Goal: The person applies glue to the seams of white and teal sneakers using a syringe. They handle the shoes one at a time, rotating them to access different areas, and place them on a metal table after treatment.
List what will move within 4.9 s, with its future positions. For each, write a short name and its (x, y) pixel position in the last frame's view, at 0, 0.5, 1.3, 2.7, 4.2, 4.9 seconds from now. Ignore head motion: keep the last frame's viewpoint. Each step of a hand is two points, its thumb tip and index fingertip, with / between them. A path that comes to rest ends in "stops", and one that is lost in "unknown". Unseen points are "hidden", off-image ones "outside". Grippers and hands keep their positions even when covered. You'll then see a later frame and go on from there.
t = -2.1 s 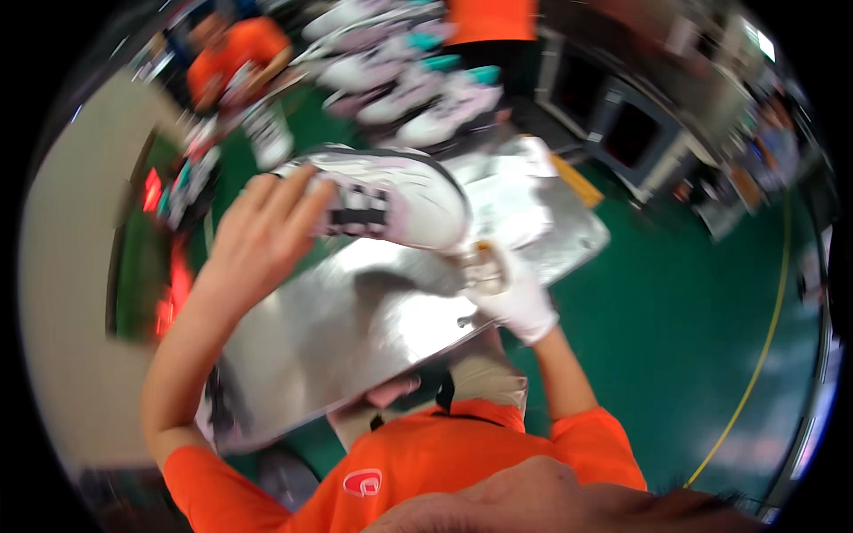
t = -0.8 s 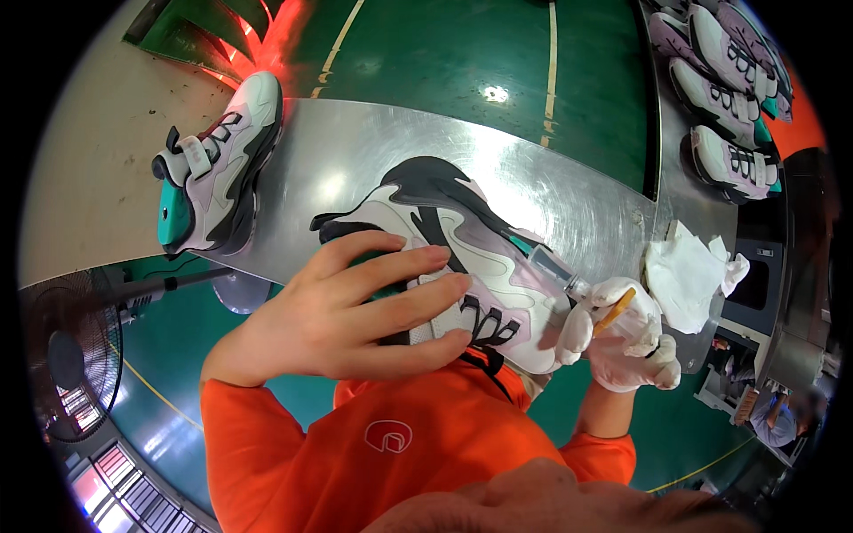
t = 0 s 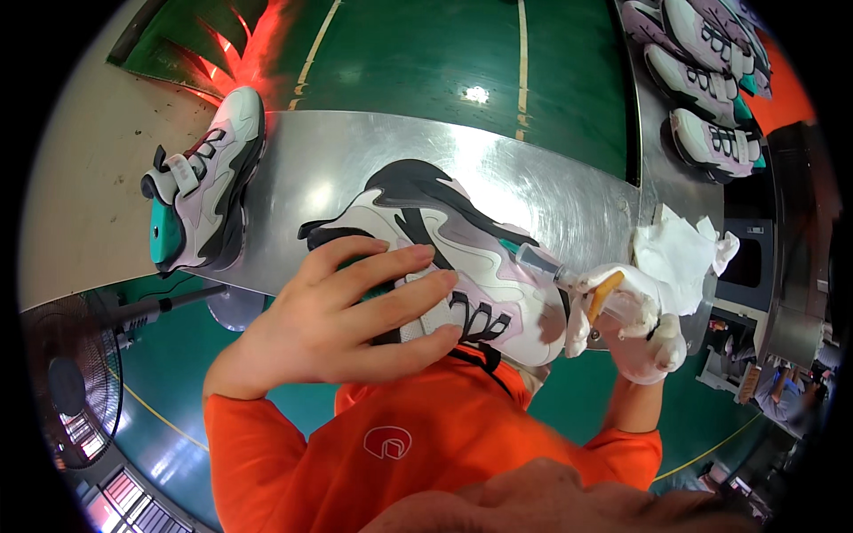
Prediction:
glue syringe with teal tip: (562, 274) (590, 303) (601, 335) (588, 372) (616, 311) (637, 299)
white, lilac and teal sneaker: (440, 261) (458, 268) (452, 288) (465, 294) (445, 281) (485, 266)
left hand: (414, 327)/(443, 332) (413, 332)/(432, 323) (402, 360)/(430, 347) (417, 363)/(444, 345) (405, 361)/(431, 347) (540, 286)/(560, 233)
right hand: (664, 364)/(579, 276) (674, 389)/(608, 303) (654, 408)/(601, 341) (573, 457)/(577, 365) (541, 376)/(606, 322) (587, 325)/(634, 288)

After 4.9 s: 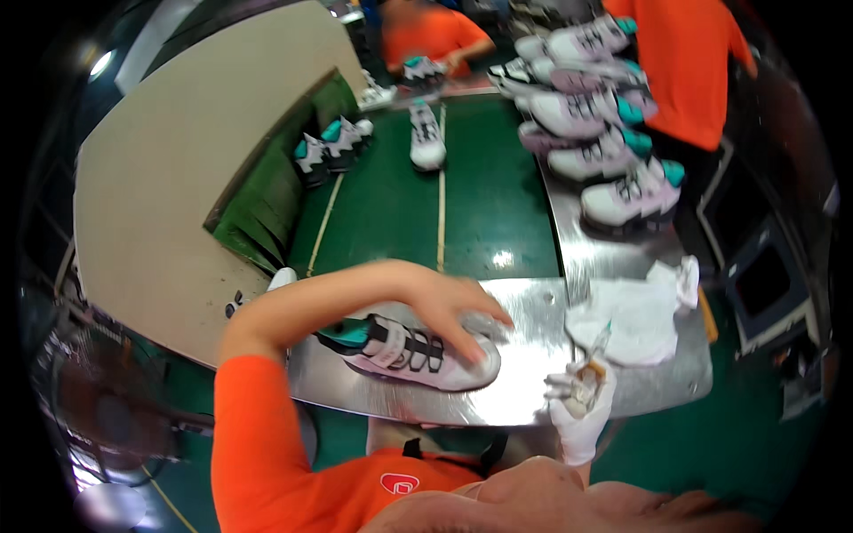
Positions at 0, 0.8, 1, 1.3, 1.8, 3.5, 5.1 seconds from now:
glue syringe with teal tip: (590, 365) (547, 342) (498, 329) (512, 323) (488, 305) (614, 357) (537, 390)
white, lilac and teal sneaker: (411, 352) (424, 372) (427, 373) (432, 369) (420, 343) (437, 139) (437, 139)
white, lilac and teal sneaker: (632, 199) (632, 199) (632, 199) (632, 199) (632, 199) (632, 199) (419, 377)
left hand: (461, 365)/(491, 334) (406, 321)/(424, 281) (417, 318)/(438, 276) (425, 316)/(448, 274) (396, 283)/(416, 249) (629, 176)/(653, 185) (388, 410)/(391, 401)
right hand: (547, 402)/(587, 358) (620, 429)/(569, 358) (614, 449)/(537, 369) (623, 446)/(541, 333) (564, 397)/(499, 306) (565, 395)/(596, 361) (612, 442)/(554, 393)

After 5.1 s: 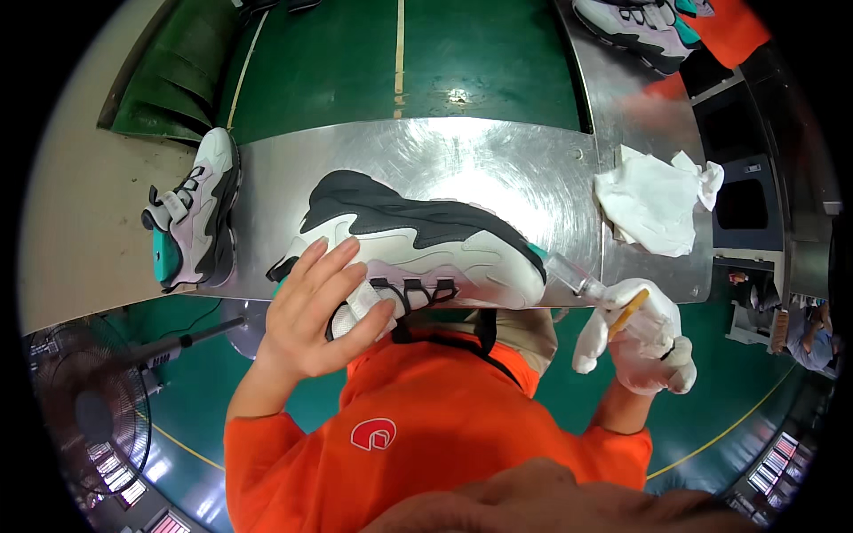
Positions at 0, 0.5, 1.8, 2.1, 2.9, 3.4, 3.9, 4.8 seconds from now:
glue syringe with teal tip: (590, 288) (578, 278) (587, 315) (563, 304) (521, 286) (535, 275) (573, 211) (514, 184)
white, lilac and teal sneaker: (413, 253) (416, 254) (420, 257) (431, 243) (437, 201) (412, 206) (441, 241) (398, 195)
left hand: (379, 308)/(389, 303) (380, 304)/(393, 295) (389, 321)/(404, 304) (386, 302)/(403, 260) (387, 259)/(405, 170) (514, 222)/(513, 202) (397, 137)/(418, 59) (309, 93)/(337, 82)
right hand: (684, 382)/(601, 289) (670, 368)/(595, 275) (624, 422)/(577, 319) (537, 423)/(561, 317) (490, 370)/(514, 308) (515, 382)/(527, 296) (646, 422)/(580, 208) (624, 289)/(521, 187)

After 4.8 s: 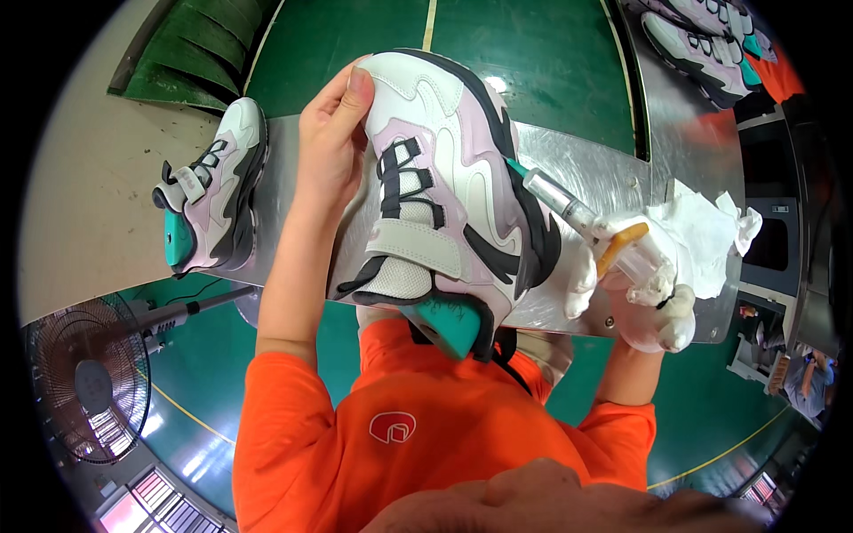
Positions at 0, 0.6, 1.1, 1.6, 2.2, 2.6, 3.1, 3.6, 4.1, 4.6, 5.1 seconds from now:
glue syringe with teal tip: (582, 220) (620, 249) (671, 283) (663, 284) (662, 287) (660, 268) (652, 277) (671, 277) (665, 338) (614, 283) (624, 297)
white, lilac and teal sneaker: (446, 200) (460, 192) outside outside outside outside outside outside outside hidden hidden
white, lilac and teal sneaker: hidden hidden hidden hidden hidden hidden (478, 179) (504, 210) (463, 260) stops
left hand: (358, 72)/(390, 62) (387, 57)/(413, 56) outside outside unknown
right hand: (671, 354)/(585, 220) (685, 364)/(652, 304) (613, 316)/(661, 288) (611, 322)/(645, 284) (617, 304)/(652, 271) (613, 296)/(657, 267) (611, 297)/(651, 261) (628, 298)/(670, 259) (663, 380)/(657, 314) (700, 392)/(632, 284) (710, 401)/(626, 300)

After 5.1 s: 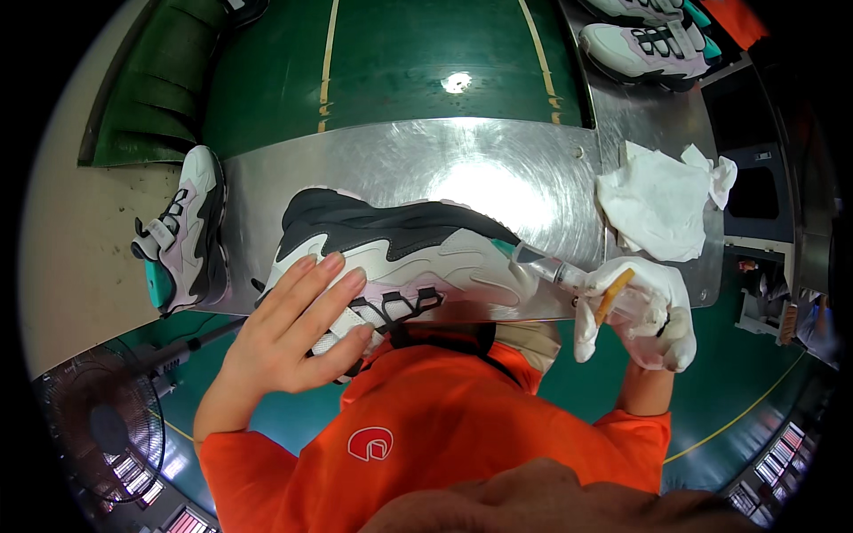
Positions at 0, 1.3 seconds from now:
glue syringe with teal tip: (570, 277) (518, 217)
white, lilac and teal sneaker: (400, 263) (376, 257)
right hand: (687, 380)/(579, 279) (522, 340)/(507, 252)

